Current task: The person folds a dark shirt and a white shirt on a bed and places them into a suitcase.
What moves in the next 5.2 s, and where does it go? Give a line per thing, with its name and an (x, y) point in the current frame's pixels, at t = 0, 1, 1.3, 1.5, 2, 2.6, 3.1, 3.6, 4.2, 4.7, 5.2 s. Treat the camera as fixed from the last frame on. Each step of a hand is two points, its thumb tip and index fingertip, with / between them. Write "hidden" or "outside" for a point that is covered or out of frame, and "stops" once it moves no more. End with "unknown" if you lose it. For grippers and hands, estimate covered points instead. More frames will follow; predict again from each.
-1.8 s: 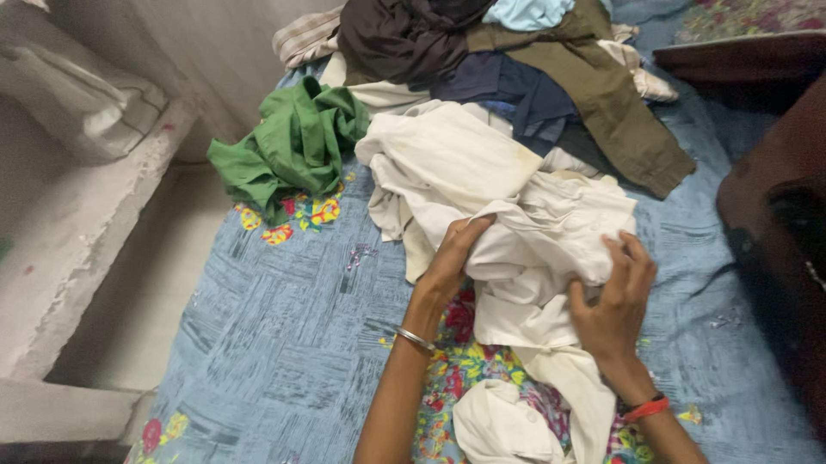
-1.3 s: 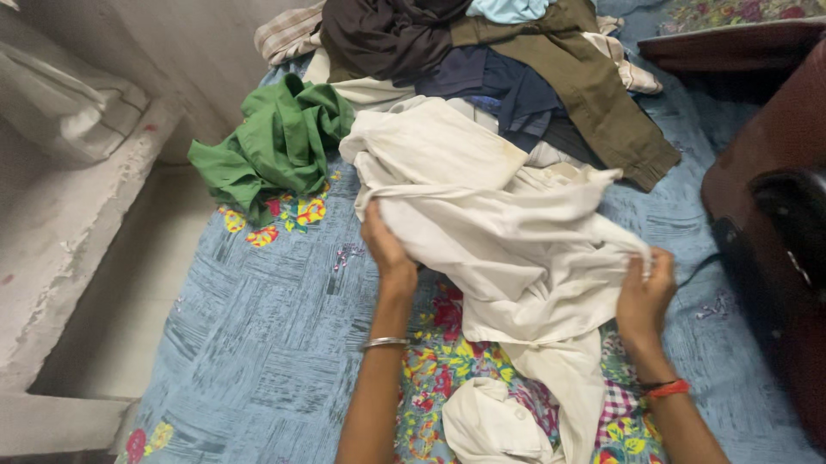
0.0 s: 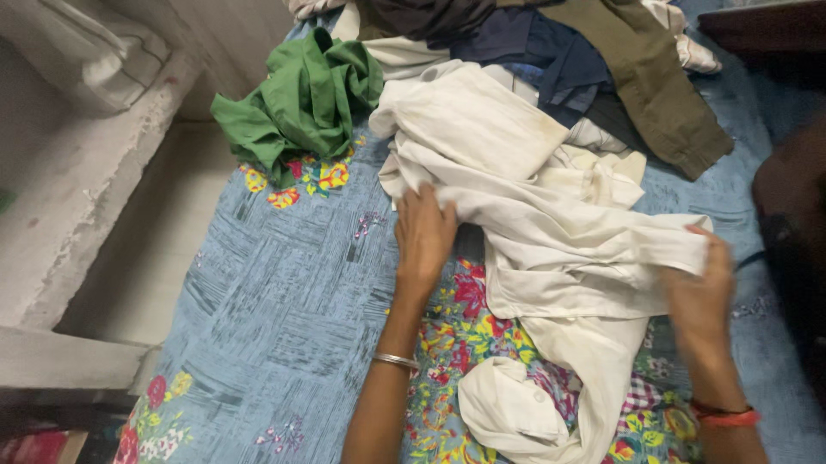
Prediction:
white button-up shirt: (536, 232) (480, 255) (418, 255) (426, 257) (450, 251) (500, 272) (518, 267) (524, 269) (508, 269) (524, 260) (515, 266)
left hand: (453, 204)/(432, 189) (405, 206)/(401, 198) (330, 206)/(318, 195) (438, 229)/(433, 219) (368, 220)/(383, 184) (463, 234)/(486, 198) (463, 245)/(448, 224) (411, 209)/(417, 184) (387, 214)/(365, 202) (442, 220)/(450, 189) (474, 225)/(459, 216)
right hand: (666, 256)/(691, 229) (516, 327)/(515, 308) (475, 330)/(470, 299) (467, 286)/(452, 248) (553, 180)/(534, 165) (564, 257)/(576, 212) (586, 198)/(590, 191) (625, 201)/(656, 201) (631, 207)/(641, 194) (608, 211)/(609, 209) (559, 234)/(546, 236)

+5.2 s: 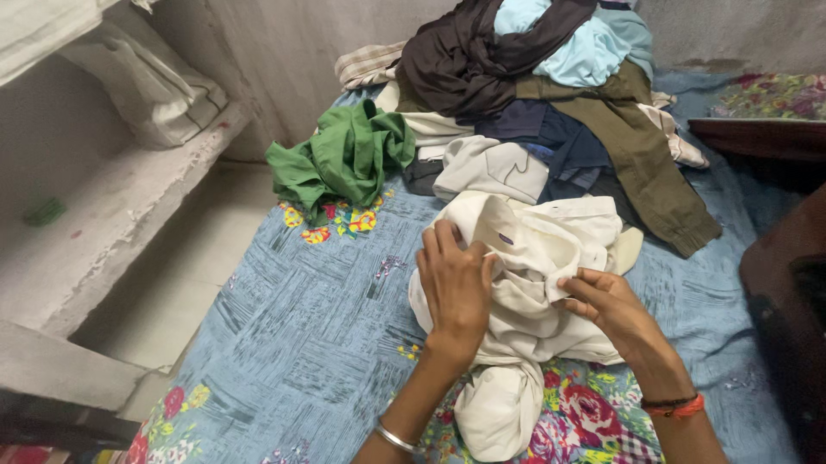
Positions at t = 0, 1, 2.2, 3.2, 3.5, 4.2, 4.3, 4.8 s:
left hand: (496, 260)/(483, 252) (536, 278)/(529, 275) (539, 286)/(533, 266) (531, 295)/(535, 275) (531, 286)/(526, 282) (532, 274)/(523, 285) (532, 274)/(522, 285) (536, 285)/(533, 285)
right hand: (565, 281)/(553, 283) (543, 285)/(539, 286) (544, 289)/(541, 284) (541, 303)/(536, 301) (542, 295)/(543, 294) (537, 290)/(541, 285) (538, 289)/(541, 284) (550, 288)/(544, 287)

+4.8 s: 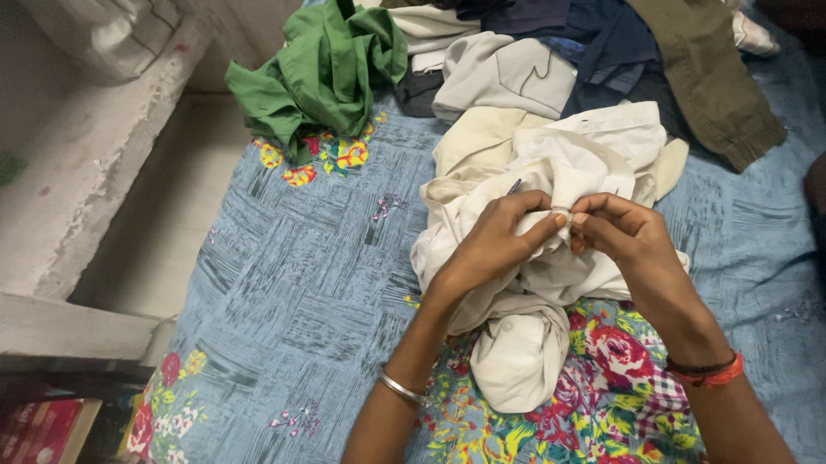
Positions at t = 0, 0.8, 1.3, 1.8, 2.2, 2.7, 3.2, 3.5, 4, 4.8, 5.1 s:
left hand: (563, 220)/(558, 218) (534, 190)/(524, 183) (530, 212)/(512, 211) (488, 244)/(493, 243) (495, 240)/(494, 232) (576, 217)/(572, 229) (574, 220)/(572, 225) (572, 219)/(569, 222) (579, 216)/(570, 221) (571, 208)/(564, 219) (576, 208)/(560, 217)
right hand: (579, 221)/(570, 220) (569, 228)/(576, 208) (577, 216)/(581, 205) (568, 238)/(566, 221) (573, 239)/(577, 230) (596, 224)/(592, 225) (590, 222)/(587, 218) (594, 228)/(586, 215) (586, 232)/(587, 216) (584, 227)/(589, 222) (596, 224)/(591, 224)

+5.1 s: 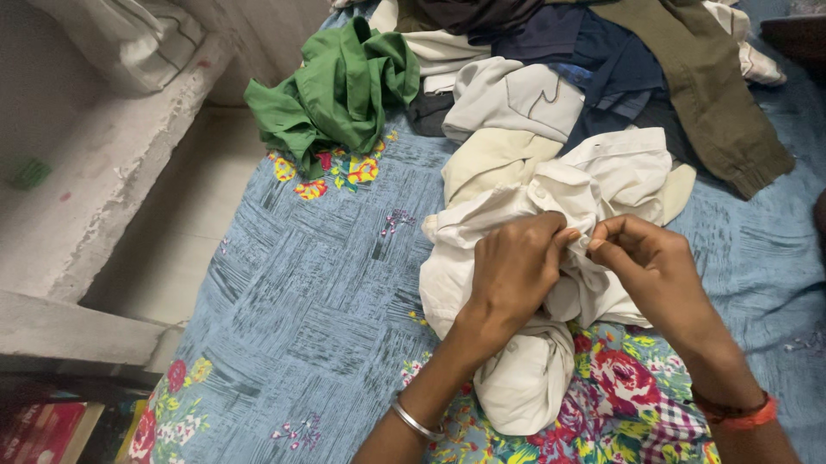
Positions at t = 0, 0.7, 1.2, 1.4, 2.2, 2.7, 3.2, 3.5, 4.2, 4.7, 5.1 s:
white button-up shirt: (549, 258) (540, 257) (535, 238) (533, 236) (569, 282) (586, 282) (599, 287) (595, 284) (598, 293) stops
left hand: (573, 230)/(559, 239) (541, 210)/(536, 197) (505, 224)/(481, 165) (485, 214)/(460, 172) (465, 178)/(457, 163) (512, 238)/(492, 229) (570, 265)/(565, 266) (555, 258)/(557, 259) (571, 290)/(564, 281) (589, 279)/(577, 265) (589, 284)/(576, 279)
right hand: (594, 246)/(589, 246) (581, 245)/(589, 226) (574, 252)/(602, 199) (554, 272)/(570, 218) (646, 304)/(675, 283) (563, 325)/(555, 288) (554, 293)/(554, 268) (666, 229)/(648, 213) (662, 256)/(671, 233) (684, 268)/(686, 243) (683, 284)/(698, 267)

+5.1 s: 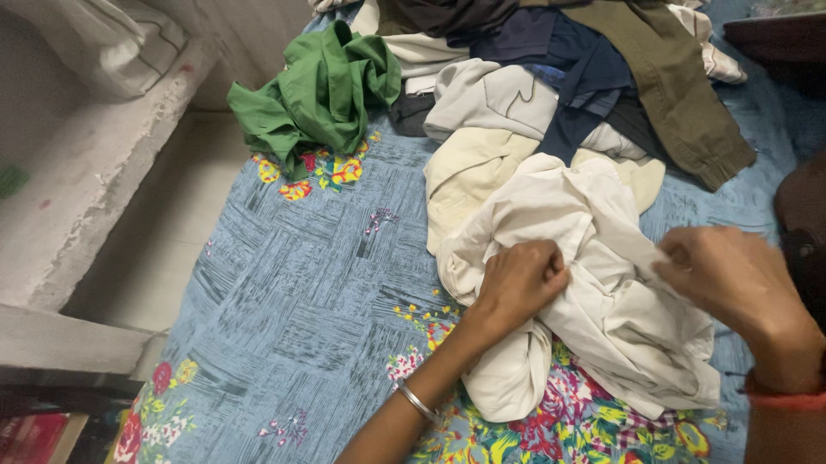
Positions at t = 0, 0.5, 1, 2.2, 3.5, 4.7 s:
white button-up shirt: (578, 277) (567, 279) (567, 278) (565, 281) (559, 274) (566, 277)
left hand: (567, 272)/(555, 268) (568, 252)/(574, 260) (566, 253)/(565, 254) (571, 251)/(570, 251) (549, 227)/(554, 215) (566, 264)/(552, 267)
right hand: (654, 268)/(667, 252) (591, 260)/(596, 247) (597, 261)/(590, 250) (581, 263)/(590, 261) (576, 280)/(590, 256) (591, 263)/(604, 247)

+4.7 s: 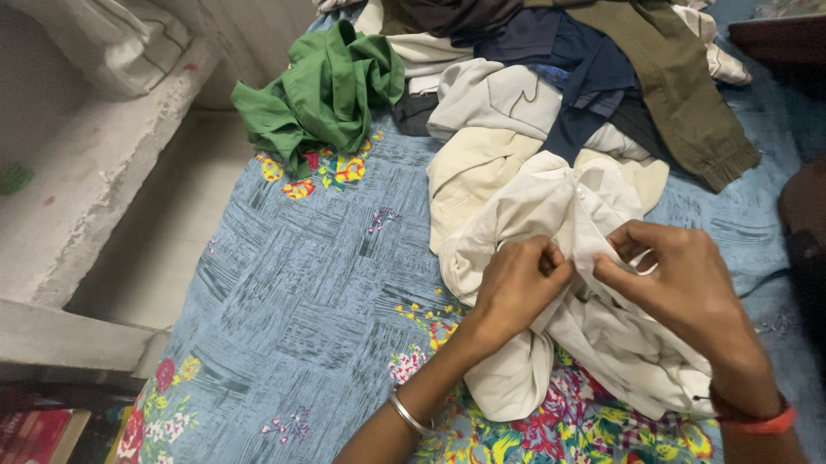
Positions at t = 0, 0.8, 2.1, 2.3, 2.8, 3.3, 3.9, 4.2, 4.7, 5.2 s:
left hand: (570, 264)/(556, 267) (574, 250)/(569, 247) (567, 243)/(568, 239) (563, 241)/(565, 239) (565, 241)/(565, 240) (566, 239)/(568, 237) (574, 241)/(567, 231) (577, 244)/(572, 233) (564, 237)/(559, 229) (570, 245)/(564, 233)
right hand: (596, 263)/(609, 248) (584, 255)/(594, 239) (578, 253)/(582, 235) (582, 251)/(584, 237) (590, 245)/(598, 237) (592, 240)/(602, 234) (596, 235)/(605, 237) (598, 236)/(603, 244) (584, 239)/(581, 227) (593, 242)/(591, 228)

